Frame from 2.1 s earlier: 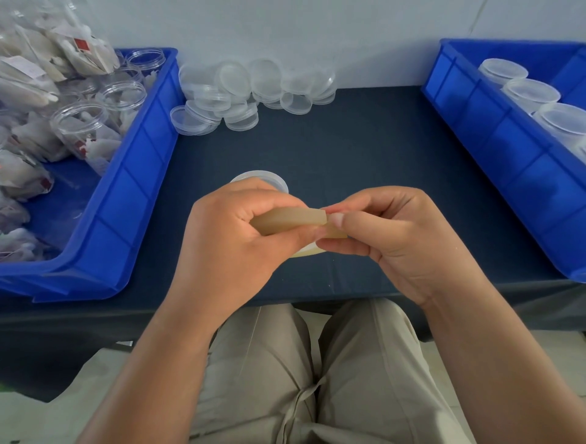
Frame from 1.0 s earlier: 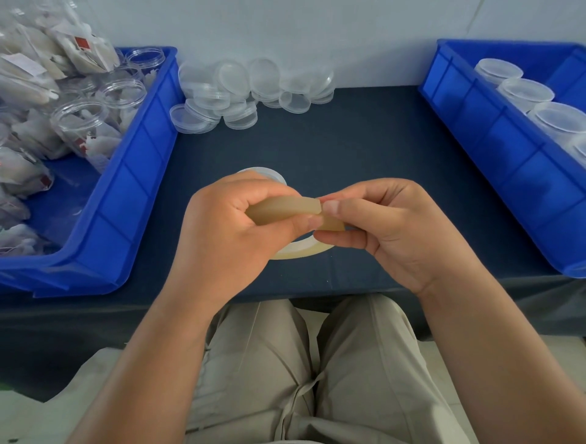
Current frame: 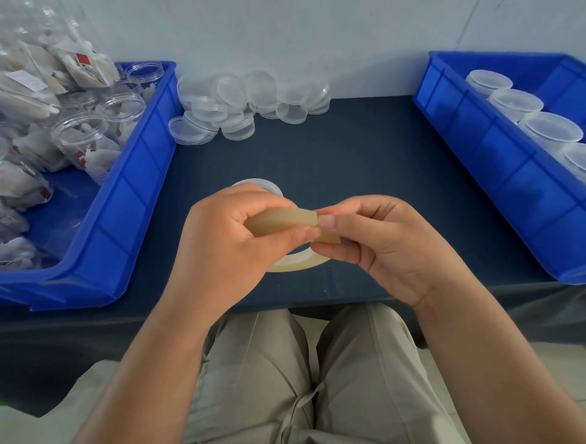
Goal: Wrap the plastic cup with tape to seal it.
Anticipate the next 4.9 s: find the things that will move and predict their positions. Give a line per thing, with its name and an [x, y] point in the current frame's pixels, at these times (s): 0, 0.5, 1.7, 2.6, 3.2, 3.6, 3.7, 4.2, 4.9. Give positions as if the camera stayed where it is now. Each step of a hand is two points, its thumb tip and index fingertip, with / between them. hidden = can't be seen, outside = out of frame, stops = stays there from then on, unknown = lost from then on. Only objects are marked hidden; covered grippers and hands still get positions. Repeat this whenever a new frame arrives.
left hand: [315, 228]/[307, 219] [316, 231]/[308, 222] [316, 231]/[310, 221] [320, 232]/[304, 233] [317, 235]/[304, 239] [315, 230]/[298, 229] [316, 229]/[301, 228] [319, 230]/[303, 231] [316, 232]/[307, 227]
right hand: [322, 220]/[314, 220] [323, 222]/[314, 225] [332, 221]/[316, 222] [328, 231]/[335, 253] [325, 241]/[333, 256] [326, 222]/[330, 244] [319, 224]/[326, 242] [324, 224]/[327, 245] [324, 222]/[321, 231]

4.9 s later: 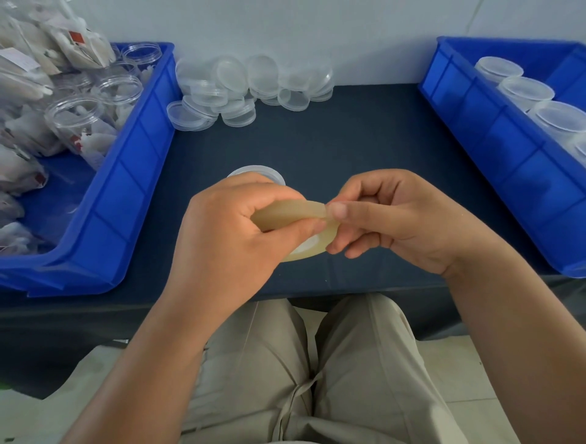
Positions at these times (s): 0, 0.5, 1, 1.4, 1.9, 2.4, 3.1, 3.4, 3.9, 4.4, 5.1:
roll of yellowish clear tape: [293, 226] [293, 226] [294, 226] [295, 224] [296, 212] [309, 222] [303, 226] [300, 221] [301, 223] [301, 225] [295, 233]
left hand: [320, 220]/[311, 214] [320, 219]/[313, 212] [322, 217]/[315, 210] [323, 214]/[317, 209] [322, 207]/[307, 208] [329, 218]/[314, 222] [327, 225]/[312, 227] [328, 218]/[307, 223] [322, 222]/[303, 222] [321, 223]/[305, 227] [318, 223]/[307, 215]
right hand: [329, 209]/[325, 218] [335, 211]/[320, 216] [338, 211]/[321, 216] [343, 206]/[322, 212] [329, 209]/[343, 206] [340, 219]/[340, 242] [333, 228]/[340, 247] [338, 211]/[340, 228] [333, 217]/[330, 239] [329, 223]/[331, 245] [333, 192]/[329, 208]

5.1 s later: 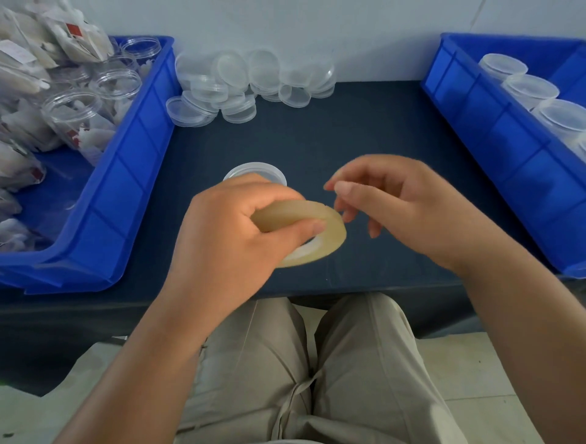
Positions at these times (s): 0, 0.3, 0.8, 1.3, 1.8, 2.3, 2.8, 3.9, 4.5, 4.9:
roll of yellowish clear tape: [297, 232] [297, 237] [297, 232] [293, 231] [294, 231] [292, 230] [296, 230] [311, 244] [368, 299] [359, 305]
left hand: [320, 222]/[309, 213] [327, 224]/[320, 209] [326, 218]/[316, 203] [322, 214]/[314, 199] [325, 214]/[316, 200] [322, 212]/[313, 198] [328, 215]/[317, 204] [314, 211]/[307, 199] [320, 242]/[327, 250] [312, 254]/[314, 265]
right hand: [336, 190]/[331, 206] [331, 214]/[330, 222] [338, 207]/[319, 212] [334, 206]/[314, 209] [335, 209]/[316, 211] [334, 207]/[315, 210] [340, 206]/[317, 210] [333, 207]/[324, 226] [330, 233]/[334, 264] [319, 249]/[335, 279]

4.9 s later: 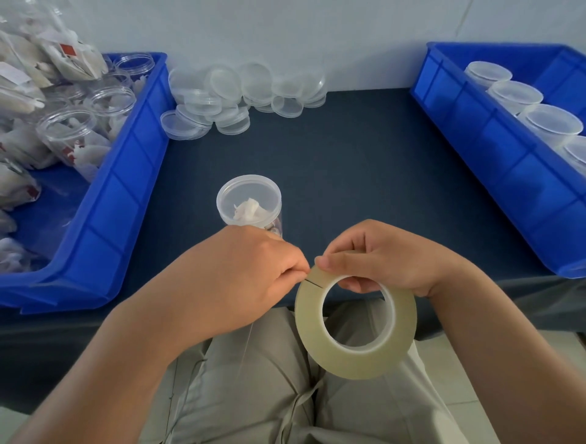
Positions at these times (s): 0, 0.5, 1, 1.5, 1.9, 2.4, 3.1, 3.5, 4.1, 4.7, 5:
roll of yellowish clear tape: [356, 315] [355, 318] [358, 341] [347, 330] [345, 331] [342, 332] [336, 271] [332, 238] [334, 233] [337, 242] [338, 242]
clear lidded plastic cup of tea bags: [250, 207] [250, 207] [250, 207] [250, 207] [250, 207] [250, 207] [250, 207] [250, 207] [255, 219] [254, 236] [254, 237]
left hand: [308, 265]/[310, 276] [300, 281]/[291, 295] [288, 251]/[289, 258] [312, 273]/[315, 264] [312, 265]/[306, 285] [315, 264]/[312, 261] [316, 263]/[317, 269] [271, 243]/[273, 240] [261, 196]/[239, 165] [260, 192]/[259, 188] [275, 206]/[258, 188]
right hand: [314, 260]/[331, 289] [311, 270]/[322, 294] [319, 287]/[331, 308] [315, 264]/[333, 294] [318, 266]/[336, 294] [320, 266]/[338, 296] [331, 274]/[310, 238] [324, 254]/[308, 248] [305, 226]/[302, 239] [304, 209]/[304, 231] [302, 210]/[307, 233]

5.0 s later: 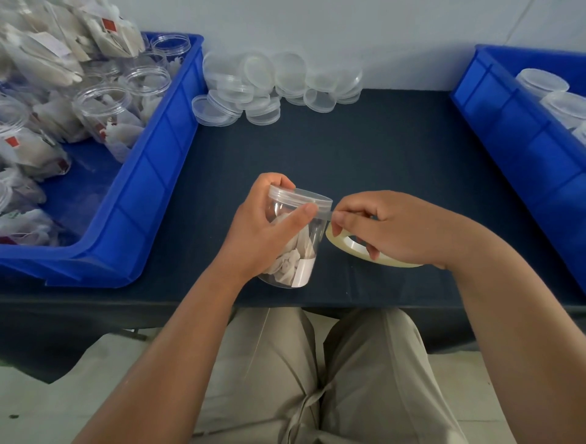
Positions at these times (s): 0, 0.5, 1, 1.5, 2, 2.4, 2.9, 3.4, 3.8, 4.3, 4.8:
roll of yellowish clear tape: [371, 248] [367, 242] [370, 245] [374, 248] [378, 251] [374, 238] [369, 222] [362, 224] [357, 225] [362, 237] [358, 235]
clear lidded plastic cup of tea bags: [295, 237] [287, 249] [302, 252] [301, 250] [303, 271] [319, 254] [320, 235] [301, 243] [277, 252] [292, 276] [309, 252]
left hand: [311, 204]/[293, 184] [290, 200]/[292, 200] [289, 190]/[312, 196] [324, 207]/[295, 169] [299, 195]/[313, 203] [289, 171]/[309, 175] [341, 230]/[284, 166] [309, 211]/[288, 163] [264, 204]/[283, 179] [268, 203]/[313, 221] [285, 203]/[280, 172]
right hand: [337, 211]/[338, 235] [327, 211]/[322, 236] [340, 213]/[327, 234] [328, 213]/[326, 238] [355, 220]/[336, 225] [357, 207]/[334, 215] [334, 216]/[338, 174] [340, 232]/[330, 197] [343, 236]/[328, 199] [334, 235]/[313, 214] [329, 230]/[326, 223]

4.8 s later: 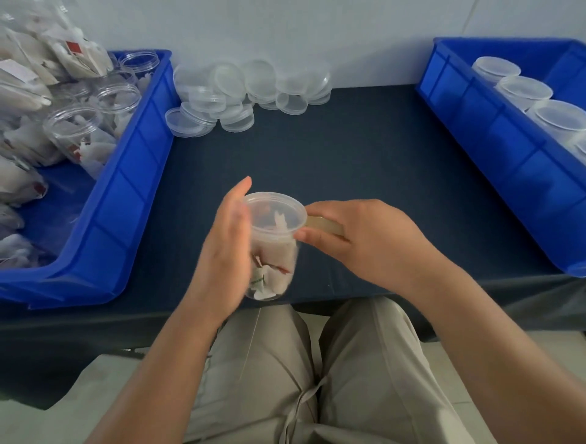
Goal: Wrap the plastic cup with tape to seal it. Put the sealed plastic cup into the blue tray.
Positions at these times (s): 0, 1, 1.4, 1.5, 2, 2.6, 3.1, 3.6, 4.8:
roll of yellowish clear tape: [328, 227] [333, 208] [323, 212] [327, 220] [325, 221] [332, 221] [366, 204] [337, 223] [348, 212]
clear lidded plastic cup of tea bags: [272, 245] [280, 238] [271, 228] [268, 231] [266, 264] [272, 251] [226, 236] [256, 250] [318, 293]
left hand: [251, 203]/[250, 175] [288, 224]/[270, 181] [295, 208]/[253, 165] [292, 207]/[258, 167] [254, 190]/[289, 212] [291, 217]/[269, 192] [208, 177]/[231, 174] [253, 212]/[249, 186] [338, 296]/[339, 235]
right hand: [297, 225]/[298, 220] [302, 207]/[306, 207] [291, 219]/[313, 221] [289, 229]/[303, 212] [309, 221]/[290, 202] [310, 221]/[299, 194] [347, 218]/[339, 193] [308, 244]/[304, 224] [355, 312]/[319, 222]

